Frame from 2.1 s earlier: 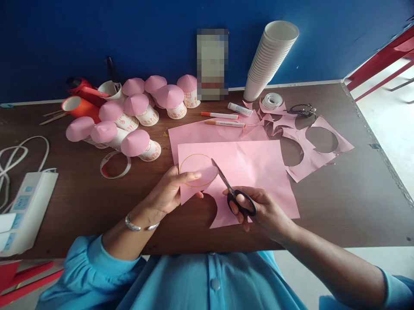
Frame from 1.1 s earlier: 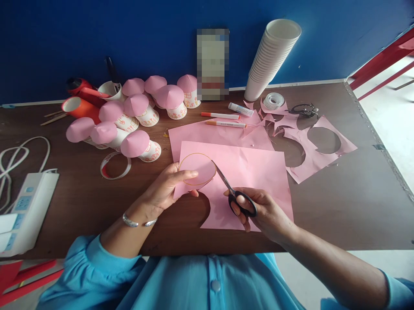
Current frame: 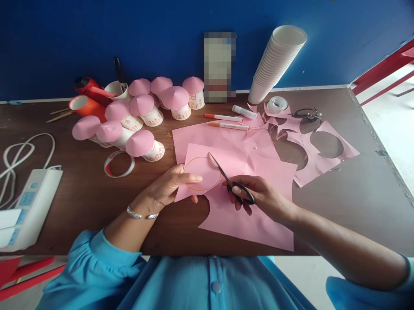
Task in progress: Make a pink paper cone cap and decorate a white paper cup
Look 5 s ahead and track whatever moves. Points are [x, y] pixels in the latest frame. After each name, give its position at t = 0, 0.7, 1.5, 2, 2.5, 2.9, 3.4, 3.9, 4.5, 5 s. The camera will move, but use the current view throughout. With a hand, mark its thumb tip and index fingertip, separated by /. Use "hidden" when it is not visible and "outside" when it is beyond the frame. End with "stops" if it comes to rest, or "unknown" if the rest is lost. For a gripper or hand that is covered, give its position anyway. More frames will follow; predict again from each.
black-handled scissors: [231, 183] [231, 183] [232, 179] [224, 174] [223, 166] [220, 154] [219, 148] [226, 150] [233, 151] [230, 165]
pink paper piece with traced circle: [202, 173] [202, 173] [203, 170] [202, 171] [195, 167] [186, 154] [199, 162] [202, 154] [200, 151] [202, 162]
large pink paper sheet with curved notch: [247, 196] [246, 199] [246, 198] [242, 195] [234, 185] stops
left hand: [207, 180]/[205, 181] [205, 179]/[205, 180] [204, 173]/[200, 175] [204, 176]/[199, 178] [194, 185]/[190, 175] [189, 159]/[187, 167] [204, 164]/[206, 155] [209, 146]/[208, 147] [207, 141]/[205, 144] [211, 152]/[201, 161]
right hand: [229, 187]/[228, 193] [231, 185]/[236, 200] [231, 182]/[227, 189] [222, 174]/[219, 182] [220, 170]/[215, 169] [215, 161]/[212, 154] [209, 162]/[215, 148] [219, 166]/[222, 152] [231, 157]/[227, 152] [230, 173]/[222, 167]

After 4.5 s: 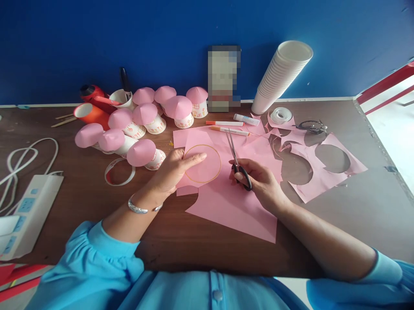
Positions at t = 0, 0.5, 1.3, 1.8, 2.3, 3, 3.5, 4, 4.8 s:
black-handled scissors: [236, 164] [232, 179] [232, 181] [232, 180] [232, 180] [232, 179] [231, 180] stops
pink paper piece with traced circle: [202, 164] [204, 176] [203, 177] [203, 176] [203, 176] [203, 175] [202, 175] [200, 175] [197, 177]
left hand: [209, 155]/[208, 156] [214, 166]/[202, 174] [213, 166]/[208, 174] [214, 166]/[194, 172] [215, 166]/[190, 172] [212, 167]/[201, 171] [209, 160]/[194, 174] [209, 161]/[203, 172] [207, 163]/[181, 173]
right hand: [233, 171]/[230, 164] [232, 189]/[224, 179] [231, 192]/[226, 188] [231, 192]/[227, 190] [231, 190]/[226, 189] [233, 189]/[225, 189] [233, 189]/[221, 180] [232, 191]/[221, 182] [231, 193]/[222, 184]

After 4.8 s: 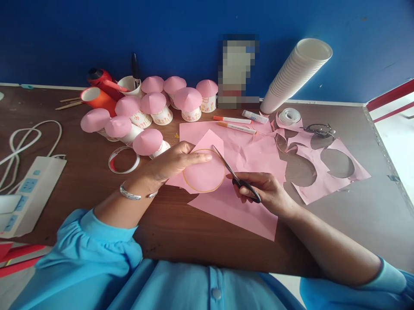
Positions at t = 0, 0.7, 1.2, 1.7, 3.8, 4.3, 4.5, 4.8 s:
black-handled scissors: [236, 178] [236, 179] [235, 179] [236, 178] [238, 169] stops
pink paper piece with traced circle: [204, 170] [201, 171] [201, 169] [200, 168] [214, 157] stops
right hand: [237, 188]/[226, 179] [236, 191]/[226, 181] [236, 190]/[226, 181] [236, 188]/[227, 180] [237, 178]/[229, 170] stops

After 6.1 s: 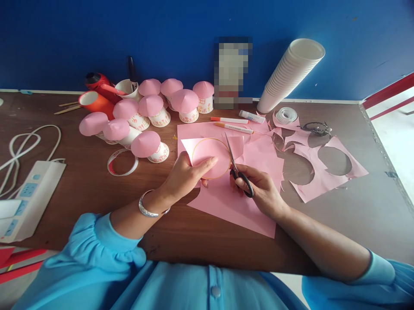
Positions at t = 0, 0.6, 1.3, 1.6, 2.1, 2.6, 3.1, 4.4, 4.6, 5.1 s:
pink paper piece with traced circle: hidden [210, 157] [209, 156] [208, 155] [206, 154] [205, 153] [203, 151] [199, 146] [202, 149] [204, 152]

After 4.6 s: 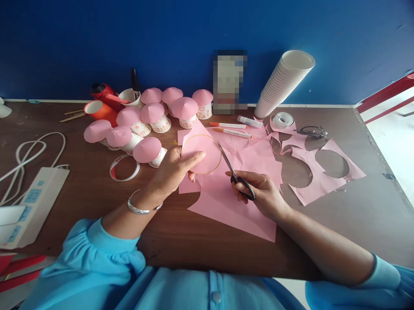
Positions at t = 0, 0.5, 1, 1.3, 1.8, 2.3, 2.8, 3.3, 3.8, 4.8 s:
left hand: [207, 154]/[194, 169] [209, 157]/[198, 171] [214, 161]/[201, 175] [213, 160]/[200, 176] [213, 160]/[200, 175] [211, 159]/[199, 174] [206, 160]/[195, 171] [205, 160]/[194, 171] [205, 156]/[193, 169] [203, 153]/[194, 164]

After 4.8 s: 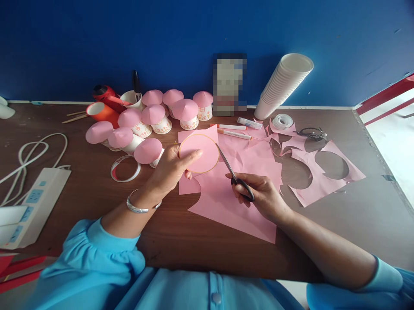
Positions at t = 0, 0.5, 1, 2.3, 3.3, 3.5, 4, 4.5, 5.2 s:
pink paper piece with traced circle: [199, 153] [204, 159] [206, 162] [204, 161] [202, 158] [201, 158] [199, 154] [204, 161] [207, 163]
left hand: [203, 154]/[195, 165] [210, 158]/[200, 168] [210, 162]/[201, 173] [210, 159]/[201, 170] [206, 156]/[197, 165] [206, 156]/[197, 165] [204, 154]/[194, 161] [209, 159]/[199, 168] [211, 160]/[201, 171]

